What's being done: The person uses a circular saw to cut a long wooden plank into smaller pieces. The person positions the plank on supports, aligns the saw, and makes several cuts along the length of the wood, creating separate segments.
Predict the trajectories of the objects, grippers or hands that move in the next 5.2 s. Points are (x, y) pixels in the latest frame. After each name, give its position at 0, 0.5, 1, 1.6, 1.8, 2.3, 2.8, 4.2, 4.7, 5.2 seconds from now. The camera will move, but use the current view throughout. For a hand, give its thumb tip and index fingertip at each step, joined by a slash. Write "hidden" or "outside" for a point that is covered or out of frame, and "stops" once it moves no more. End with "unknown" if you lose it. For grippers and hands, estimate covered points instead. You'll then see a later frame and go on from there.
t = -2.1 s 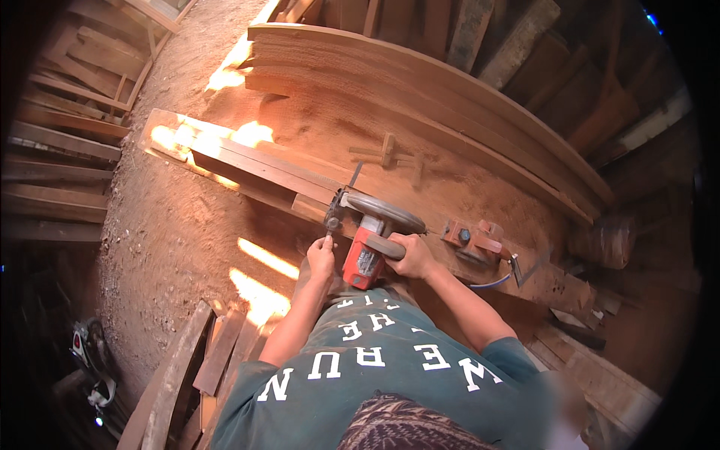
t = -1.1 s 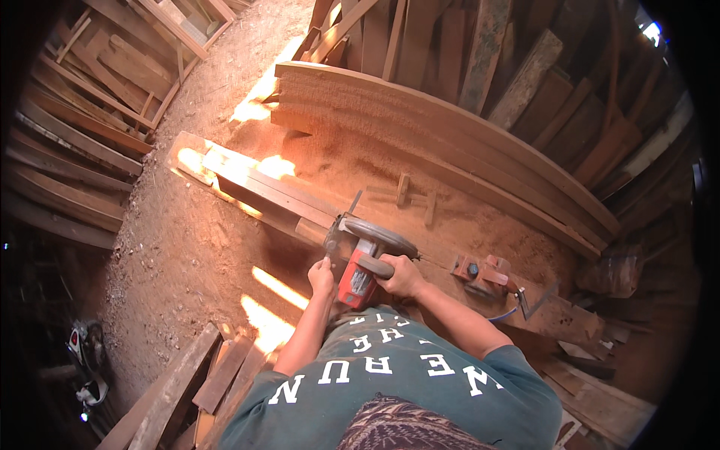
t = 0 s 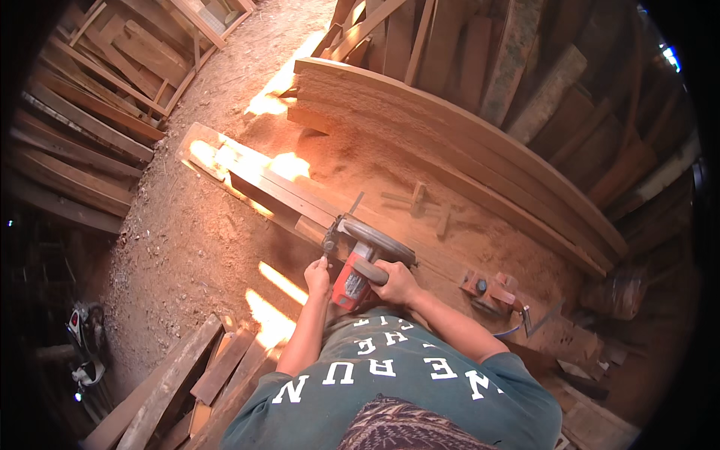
red and gray circular saw: (362, 254) (356, 252) (352, 248) (350, 246) (347, 243) (342, 242) (338, 239) (330, 239) stops
left hand: (323, 256)/(328, 259) (319, 253)/(324, 256) (316, 250)/(321, 253) (312, 247)/(318, 252) (311, 246)/(316, 249) (304, 244)/(310, 247) (302, 242)/(308, 245) stops
right hand: (370, 282)/(371, 274) (365, 278)/(367, 271) (359, 275)/(361, 267) (355, 272)/(357, 264) (352, 271)/(354, 262) (346, 269)/(348, 261) (343, 266)/(345, 258) (336, 263)/(336, 256) stops

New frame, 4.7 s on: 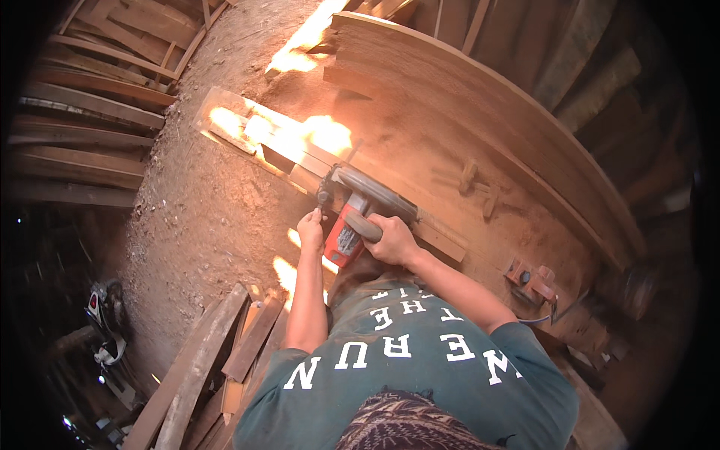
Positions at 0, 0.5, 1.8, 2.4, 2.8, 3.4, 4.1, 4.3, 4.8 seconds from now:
red and gray circular saw: (358, 208) (361, 205) (347, 208) (343, 208) (339, 207) stops
left hand: (317, 208)/(324, 213) (322, 206)/(329, 212) (308, 206)/(314, 211) (305, 205)/(312, 208) (302, 204)/(307, 206) (290, 201)/(297, 203) (296, 200)/(302, 206) stops
right hand: (366, 238)/(363, 227) (367, 235)/(367, 225) (356, 241)/(355, 226) (353, 240)/(351, 227) (349, 240)/(347, 226) (337, 237)/(340, 229) (339, 236)/(338, 222) stops

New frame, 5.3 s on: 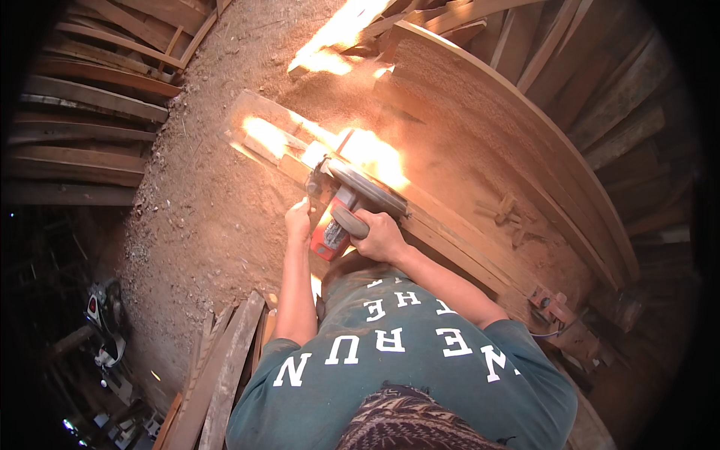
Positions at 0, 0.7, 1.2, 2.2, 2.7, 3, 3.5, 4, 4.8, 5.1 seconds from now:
red and gray circular saw: (347, 202) (346, 197) (347, 195) (384, 193) (551, 265) (571, 282) (567, 281) (562, 277) stops
long wooden plank: (417, 224) (417, 224) (417, 224) (417, 224) (434, 232) (433, 231) (424, 239) (423, 237) (417, 223) (415, 230)
left hand: (306, 197)/(313, 204) (307, 194)/(313, 197) (309, 189)/(315, 193) (297, 194)/(297, 195) (458, 261)/(472, 237) (463, 258)/(472, 244) (444, 281)/(430, 266) (473, 296)/(465, 285) (436, 301)/(416, 291) (413, 316)/(385, 305)
right hand: (352, 235)/(350, 221) (350, 230)/(350, 217) (351, 224)/(353, 215) (396, 213)/(397, 198) (551, 278)/(554, 261) (570, 293)/(573, 277) (568, 290)/(571, 273) stops

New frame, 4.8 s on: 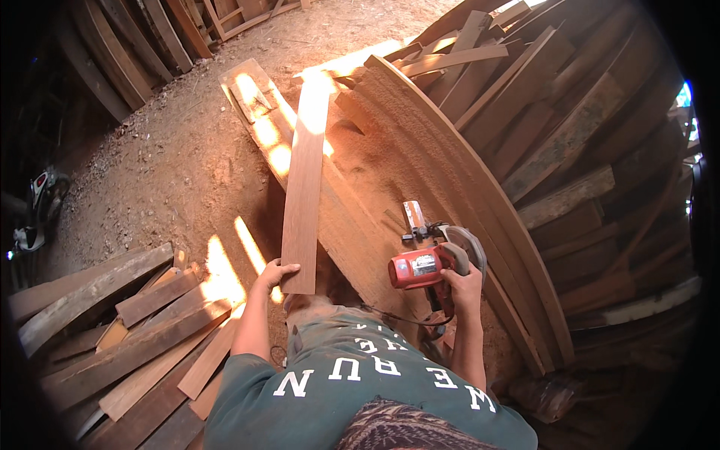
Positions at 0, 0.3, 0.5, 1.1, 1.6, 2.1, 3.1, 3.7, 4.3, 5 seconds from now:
red and gray circular saw: (438, 260) (441, 260) (440, 260) (440, 255) (445, 264) (441, 259) (347, 253) (299, 283) (258, 298) (254, 291)
long wooden plank: (305, 180) (300, 183) (302, 177) (304, 173) (317, 202) (311, 185) (331, 195) stops
left hand: (298, 267)/(287, 261) (270, 271)/(251, 254) (235, 252)/(222, 229) (298, 185)/(311, 154) (312, 210)/(329, 196) (306, 203)/(330, 191) (331, 319)/(339, 300) (261, 289)/(296, 289) (245, 295)/(241, 300) (236, 289)/(234, 293)
right hand: (442, 268)/(445, 255) (446, 272)/(449, 255) (448, 270)/(451, 255) (452, 268)/(458, 263) (453, 279)/(464, 264) (447, 279)/(460, 264) (340, 281)/(345, 268) (274, 312)/(274, 300) (297, 318)/(301, 279) (289, 311)/(294, 269)

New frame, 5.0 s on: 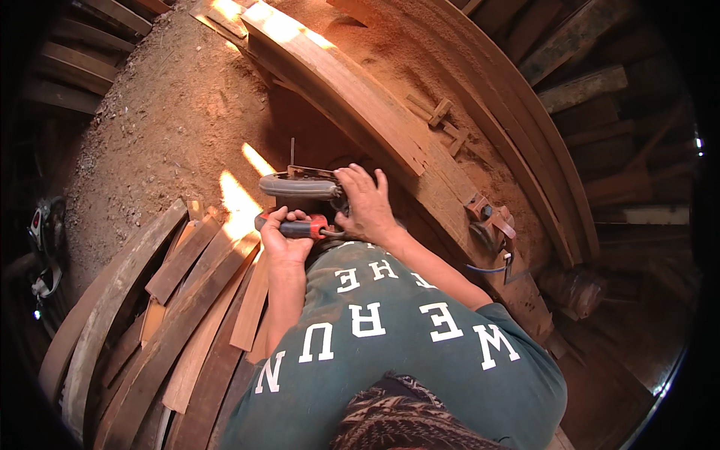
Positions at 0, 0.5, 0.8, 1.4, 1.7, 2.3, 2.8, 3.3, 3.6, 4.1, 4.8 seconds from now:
red and gray circular saw: (304, 205) (284, 196) (292, 196) (370, 214) (433, 209) (435, 201) (430, 194) (447, 215) (454, 221) (437, 205) (423, 187)
left hand: (284, 209)/(281, 214) (300, 207)/(293, 198) (314, 222)/(314, 206) (338, 254)/(337, 243) (374, 207)/(368, 207) (384, 190)/(383, 198) (376, 183)/(376, 190) (399, 206)/(399, 214) (404, 213)/(404, 219) (388, 192)/(386, 197) (372, 175)/(372, 184)
right hand: (343, 214)/(342, 171) (314, 208)/(312, 181) (290, 223)/(298, 204) (367, 245)/(367, 226) (441, 239)/(441, 220) (444, 226)/(446, 215) (442, 219)/(442, 209) (457, 243)/(456, 226) (464, 248)/(464, 234) (450, 229)/(452, 218) (434, 213)/(437, 201)

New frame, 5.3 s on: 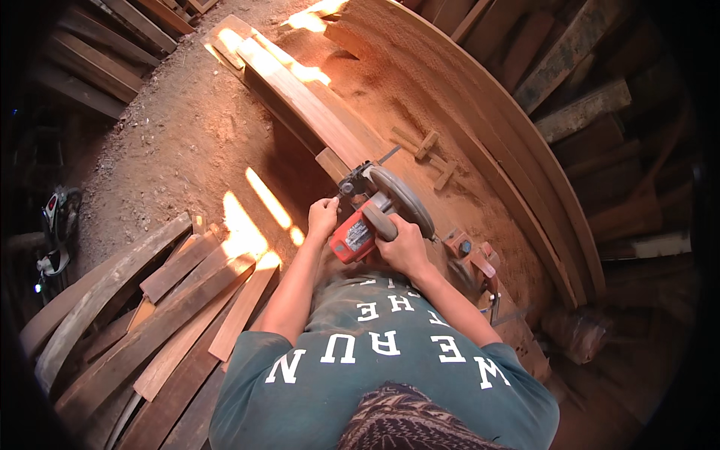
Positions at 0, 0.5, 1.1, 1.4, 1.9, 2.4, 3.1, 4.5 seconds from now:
red and gray circular saw: (378, 210) (371, 201) (362, 191) (359, 189) (351, 182) (346, 176) (337, 168) (323, 157)
left hand: (335, 198)/(338, 207) (331, 192)/(334, 200) (324, 184)/(327, 192) (320, 181)/(324, 191) (314, 175)/(318, 185) (310, 171)/(312, 180) (302, 163)/(305, 174) (290, 154)/(293, 164)
right hand: (378, 235)/(381, 223) (372, 225)/(375, 215) (360, 216)/(365, 206) (356, 213)/(361, 202) (347, 203)/(352, 194) (340, 196)/(345, 187) (331, 184)/(334, 176) (311, 171)/(317, 160)

